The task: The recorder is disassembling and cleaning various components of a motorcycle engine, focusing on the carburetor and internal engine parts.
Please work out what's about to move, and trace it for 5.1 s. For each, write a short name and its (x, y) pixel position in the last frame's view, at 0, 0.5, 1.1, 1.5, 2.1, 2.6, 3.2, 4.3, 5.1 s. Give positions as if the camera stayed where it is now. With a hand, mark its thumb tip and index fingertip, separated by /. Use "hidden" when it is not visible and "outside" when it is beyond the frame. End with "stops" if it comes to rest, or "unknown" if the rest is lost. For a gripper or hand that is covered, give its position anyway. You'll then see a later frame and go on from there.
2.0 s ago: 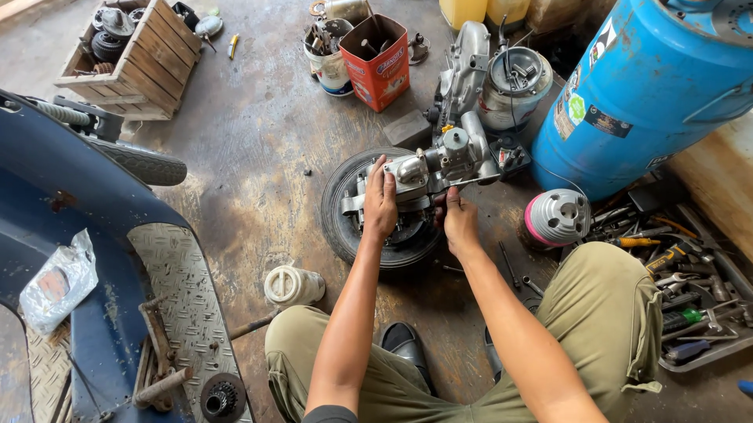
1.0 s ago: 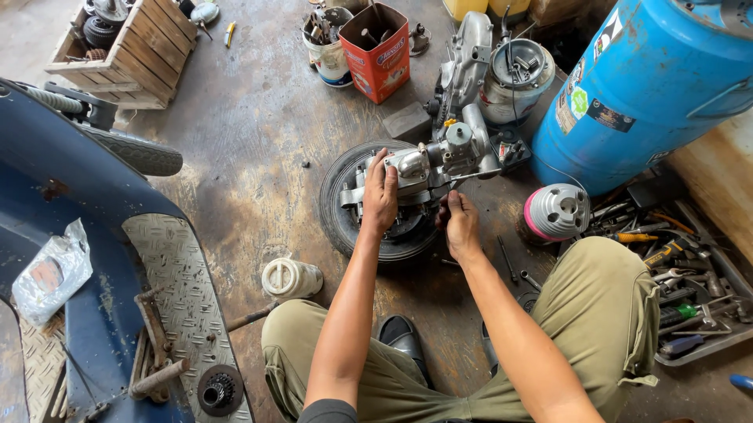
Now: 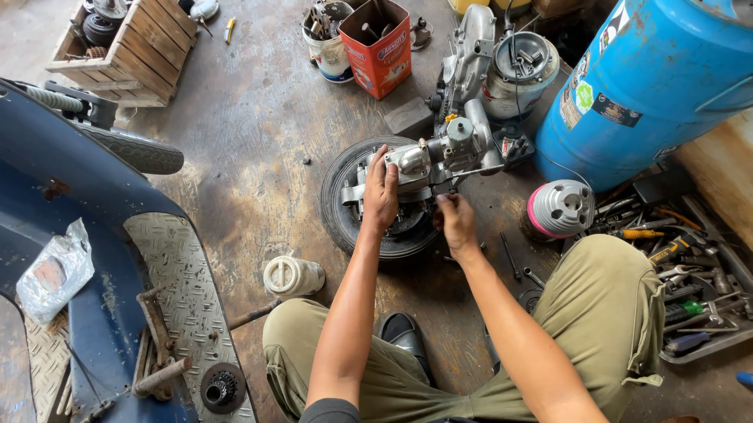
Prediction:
right hand: (443, 191)/(438, 200) (441, 193)/(427, 205) (444, 193)/(426, 204) (442, 195)/(428, 202) (444, 192)/(430, 202) (446, 192)/(429, 203) (410, 201)/(409, 214) (402, 205)/(396, 211) (377, 214)/(383, 219)

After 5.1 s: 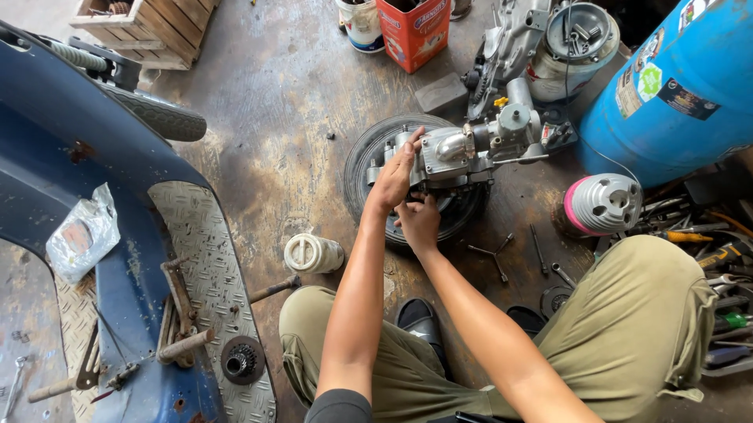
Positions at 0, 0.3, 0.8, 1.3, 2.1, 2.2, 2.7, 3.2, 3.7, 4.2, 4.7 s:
silver engine crankcase with carburetor: (466, 146) (465, 150) (468, 149) (465, 158) (462, 157) (463, 155) (463, 158) (466, 161) (467, 164) (468, 162) (461, 160)
left hand: (412, 144)/(430, 135) (391, 141)/(414, 139) (390, 161)/(406, 180) (390, 166)/(406, 182) (394, 191)/(400, 184) (394, 192)/(400, 185) (379, 196)/(383, 184) (381, 198)/(389, 191) (378, 198)/(390, 192) (375, 194)/(380, 190) (403, 182)/(406, 170)
right hand: (399, 196)/(405, 202) (402, 200)/(400, 204) (407, 200)/(402, 205) (408, 200)/(400, 206) (403, 203)/(403, 206) (400, 207)/(402, 208) (402, 223)/(407, 218) (388, 211)/(391, 210) (392, 209)/(390, 213) (423, 228)/(425, 225) (451, 206)/(456, 209)

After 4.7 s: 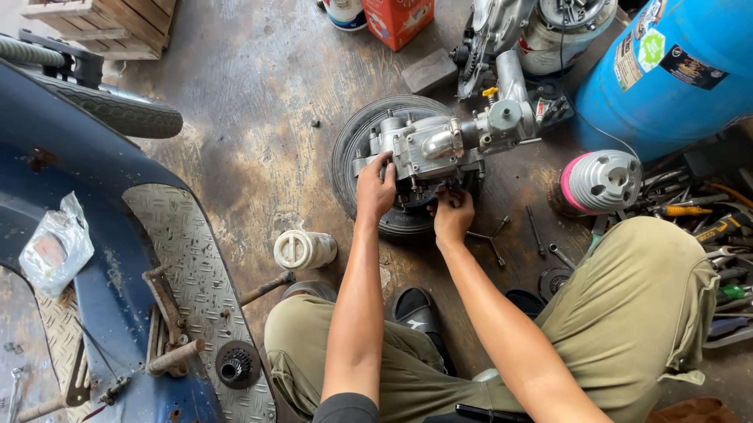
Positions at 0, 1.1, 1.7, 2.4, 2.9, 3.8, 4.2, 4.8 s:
right hand: (443, 189)/(448, 191) (439, 188)/(446, 186) (445, 179)/(447, 183) (447, 180)/(449, 181) (445, 187)/(448, 188) (447, 179)/(446, 183) (446, 181)/(446, 182) (471, 184)/(481, 186)

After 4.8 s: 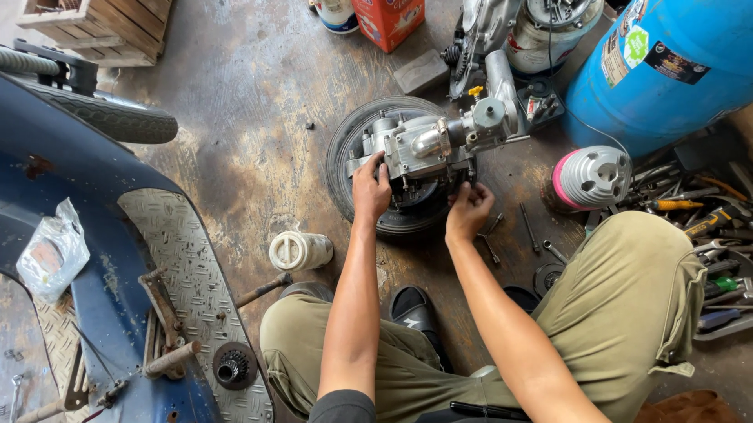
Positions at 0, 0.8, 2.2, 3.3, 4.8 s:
left hand: (384, 168)/(385, 153) (385, 166)/(386, 152) (384, 167)/(385, 153) (384, 169)/(384, 154) (400, 184)/(380, 154)
right hand: (466, 184)/(476, 186) (481, 176)/(468, 187) (481, 174)/(472, 187) (443, 190)/(452, 190) (454, 186)/(453, 186)

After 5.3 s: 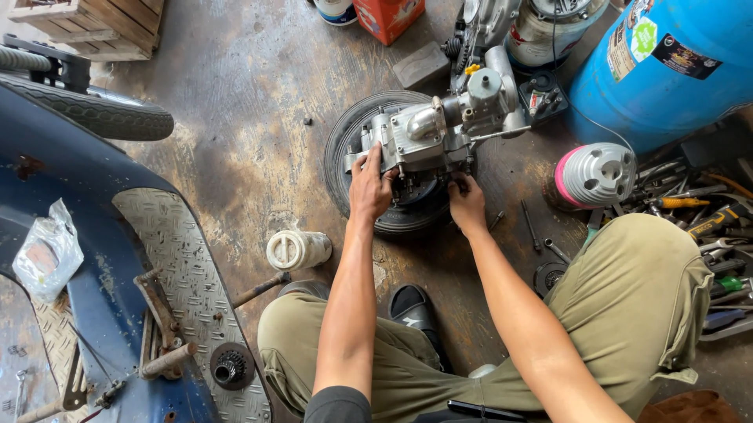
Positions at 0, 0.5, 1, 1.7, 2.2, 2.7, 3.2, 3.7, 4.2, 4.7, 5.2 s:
silver engine crankcase with carburetor: (442, 128) (441, 118) (446, 113) (452, 115) (452, 115) (451, 114) (454, 118) stops
right hand: (454, 180)/(451, 176) (446, 185)/(442, 186) (422, 187)/(424, 185) (417, 188)/(423, 196) (418, 191)/(420, 198) (420, 196)/(429, 201) (413, 194)/(427, 199) (423, 197)/(428, 200) (419, 194)/(431, 196) (419, 196)/(428, 203) (415, 196)/(427, 201)

